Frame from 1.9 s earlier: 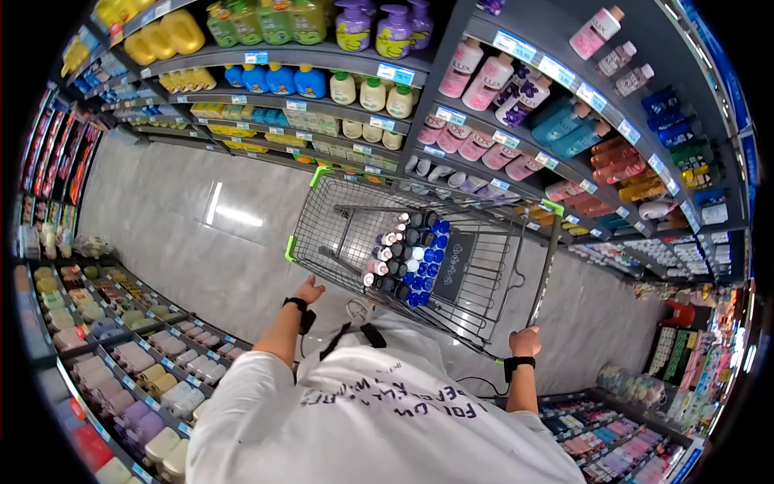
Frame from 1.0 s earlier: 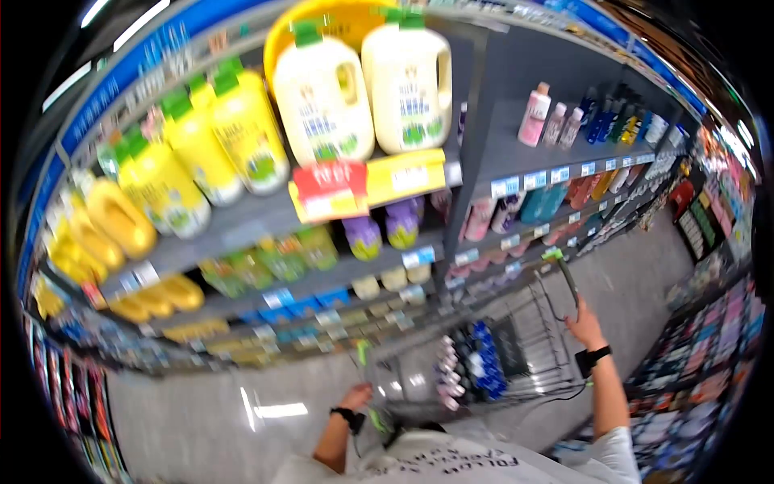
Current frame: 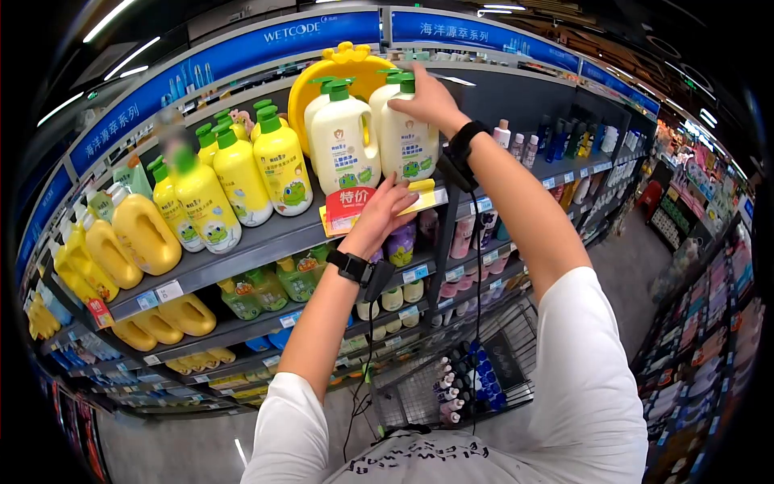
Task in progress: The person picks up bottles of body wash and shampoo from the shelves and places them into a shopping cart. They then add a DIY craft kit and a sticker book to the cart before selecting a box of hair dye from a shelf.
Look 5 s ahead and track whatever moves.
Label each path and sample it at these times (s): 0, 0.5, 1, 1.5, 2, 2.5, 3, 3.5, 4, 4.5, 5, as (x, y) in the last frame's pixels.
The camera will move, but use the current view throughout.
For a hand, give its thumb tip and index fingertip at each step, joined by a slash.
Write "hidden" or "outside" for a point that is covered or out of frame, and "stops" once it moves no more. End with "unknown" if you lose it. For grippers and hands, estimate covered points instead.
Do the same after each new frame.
white jug bottle with green pump: (409, 133) (412, 147) (487, 230) (458, 391) (435, 362) stops
white jug bottle with green pump: (345, 143) (345, 143) (345, 143) (345, 143) (345, 143) (345, 143) (345, 143) (345, 143) (345, 137) (349, 120) (444, 372)
left hand: (404, 184)/(392, 172) (415, 185)/(414, 166) (442, 249)/(436, 224) (430, 382)/(431, 387) (431, 362)/(426, 365) (430, 370)/(428, 371) (373, 397)/(375, 394) (334, 257)/(331, 229) (343, 158)/(314, 136) (351, 146)/(314, 119) (431, 393)/(427, 362)
right hand: (395, 99)/(414, 61) (406, 136)/(406, 107) (493, 247)/(511, 200) (467, 379)/(471, 371) (435, 351)/(442, 346) (432, 358)/(438, 349) (513, 381)/(513, 380) (487, 212)/(482, 203) (352, 136)/(367, 101) (360, 114)/(351, 77) (468, 354)/(465, 294)

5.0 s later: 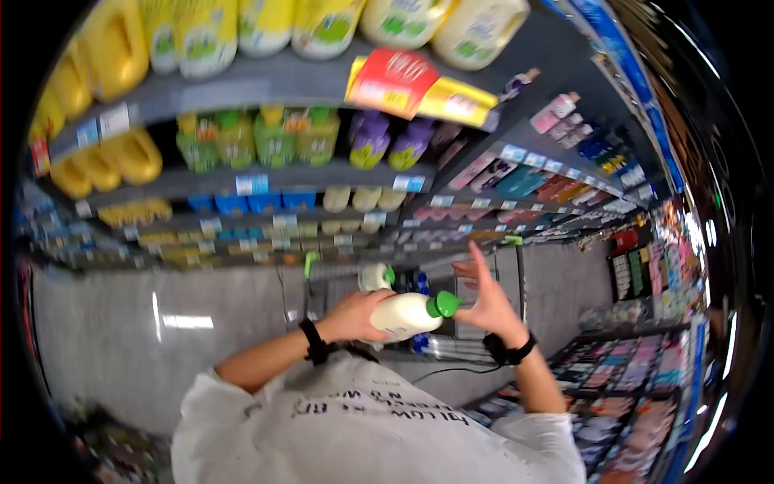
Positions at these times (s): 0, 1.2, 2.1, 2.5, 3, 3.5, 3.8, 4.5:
white jug bottle with green pump: (409, 313) (364, 326) (366, 336) stops
white jug bottle with green pump: (479, 30) (479, 30) (479, 30) (479, 30) (477, 25) (475, 22) (482, 42) (400, 323)
left hand: (389, 334)/(395, 295) (365, 335)/(353, 326) (307, 312)/(307, 312) (337, 193)/(345, 183) (464, 28)/(465, 15) (488, 36)/(475, 6) (494, 58)/(497, 15) (381, 338)/(395, 297)
right hand: (449, 308)/(473, 242) (368, 327)/(371, 325) (378, 300)/(378, 297) (457, 156)/(454, 146) (494, 36)/(522, 24) (503, 40)/(530, 31) (502, 69)/(508, 44) (410, 350)/(408, 324)

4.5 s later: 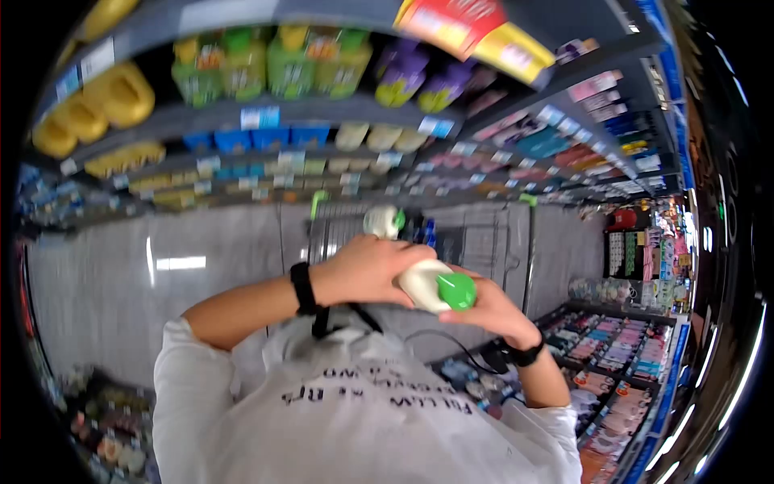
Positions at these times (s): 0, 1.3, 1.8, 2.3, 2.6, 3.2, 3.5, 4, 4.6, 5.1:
white jug bottle with green pump: (432, 284) (366, 245) (340, 248) stops
left hand: (411, 301)/(430, 256) (372, 232)/(368, 235) (348, 290)/(338, 289) (320, 311)/(320, 299) (318, 326)/(314, 313) (303, 333)/(293, 325) (300, 330)/(289, 323) (285, 245)/(279, 237) (140, 65)/(172, 34) outside
right hand: (443, 316)/(439, 286) (375, 253)/(371, 252) (417, 272)/(416, 280) (434, 345)/(430, 344) (430, 354)/(429, 351) (435, 342)/(435, 338) (435, 327)/(433, 326) (430, 302)/(426, 298) (510, 117)/(508, 100) unknown

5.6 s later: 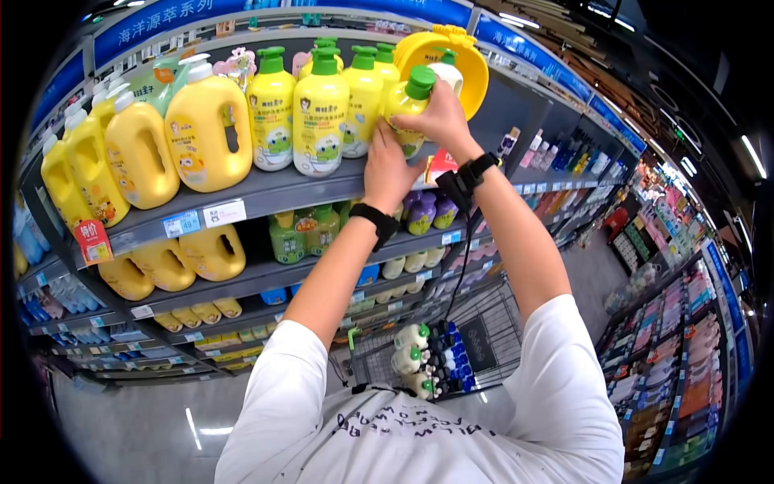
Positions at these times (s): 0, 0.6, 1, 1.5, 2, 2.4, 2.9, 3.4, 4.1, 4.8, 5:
yellow bottle with green pump: (406, 114) (432, 345) (427, 389) (398, 392) stops
yellow bottle with green pump: (321, 119) (321, 119) (321, 119) (321, 119) (321, 119) (321, 119) (321, 115) (349, 129) (415, 375) (395, 375) (398, 374)
left hand: (422, 155)/(384, 114) (417, 361)/(421, 321) (412, 390)/(420, 367) (392, 387)/(391, 384) (395, 386)/(396, 389) (353, 316)/(354, 312) (307, 156)/(287, 124) (336, 176)/(295, 131) (406, 389)/(408, 361) (389, 378)/(386, 375) (393, 378)/(393, 378)
right hand: (398, 116)/(419, 78) (479, 343)/(456, 316) (429, 376)/(422, 374) (394, 381)/(395, 380) (406, 385)/(405, 391) (404, 300)/(398, 295) (344, 148)/(352, 119) (343, 166)/(372, 123) (417, 380)/(417, 360) (394, 377)/(394, 360) (404, 379)/(402, 364)

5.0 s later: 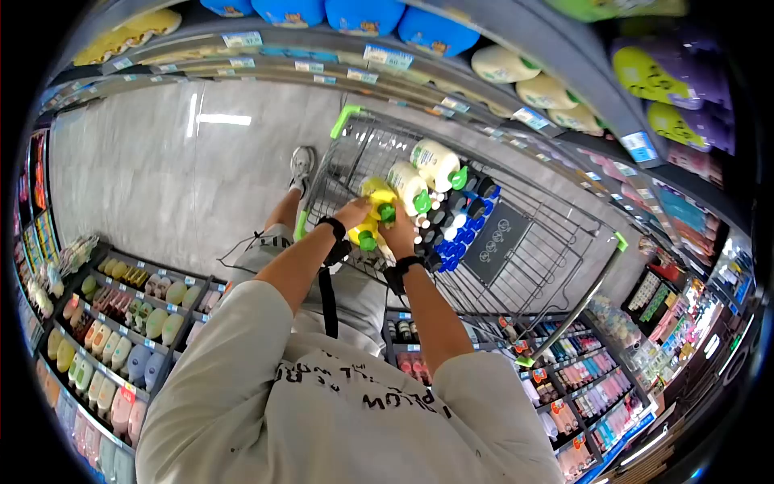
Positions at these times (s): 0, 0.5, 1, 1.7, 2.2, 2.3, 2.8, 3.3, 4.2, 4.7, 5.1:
yellow bottle with green pump: hidden hidden hidden hidden (278, 453) (312, 360) (400, 174) (386, 171) stops
left hand: (370, 201)/(372, 197) (297, 111)/(317, 104) unknown
right hand: (379, 218)/(393, 195) (445, 198)/(459, 163) unknown

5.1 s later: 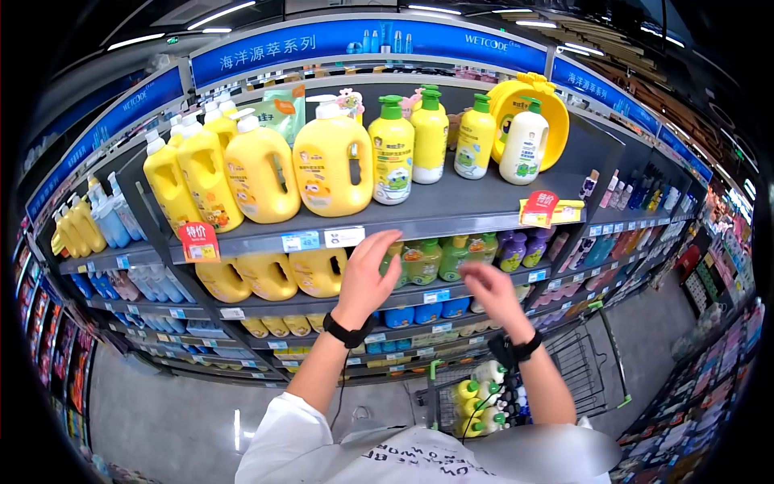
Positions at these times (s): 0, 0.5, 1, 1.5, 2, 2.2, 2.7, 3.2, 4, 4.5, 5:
yellow bottle with green pump: (391, 155) (392, 149) (417, 175) (497, 368) (480, 424) (479, 415) (451, 415) (450, 426) stops
large yellow jug with white pump: (333, 165) (333, 165) (333, 165) (333, 165) (333, 165) (333, 165) (333, 165) (333, 165) (333, 165) (334, 165) (393, 187)
left hand: (396, 254)/(399, 233) (385, 220)/(383, 185) (423, 232)/(401, 194) (490, 386)/(501, 348) (464, 429)/(485, 407) (463, 421)/(483, 399) (452, 412)/(453, 418) (440, 404)/(436, 408) (323, 252)/(327, 235) (315, 235)/(298, 197) (366, 251)/(340, 195)
right hand: (468, 278)/(463, 265) (377, 134)/(404, 107) (405, 205)/(426, 163) (514, 367)/(519, 347) (498, 429)/(493, 407) (492, 420)/(484, 402) (448, 420)/(452, 418) (450, 425)/(452, 419) (393, 232)/(398, 205) (355, 127)/(349, 150) (442, 170)/(430, 157)

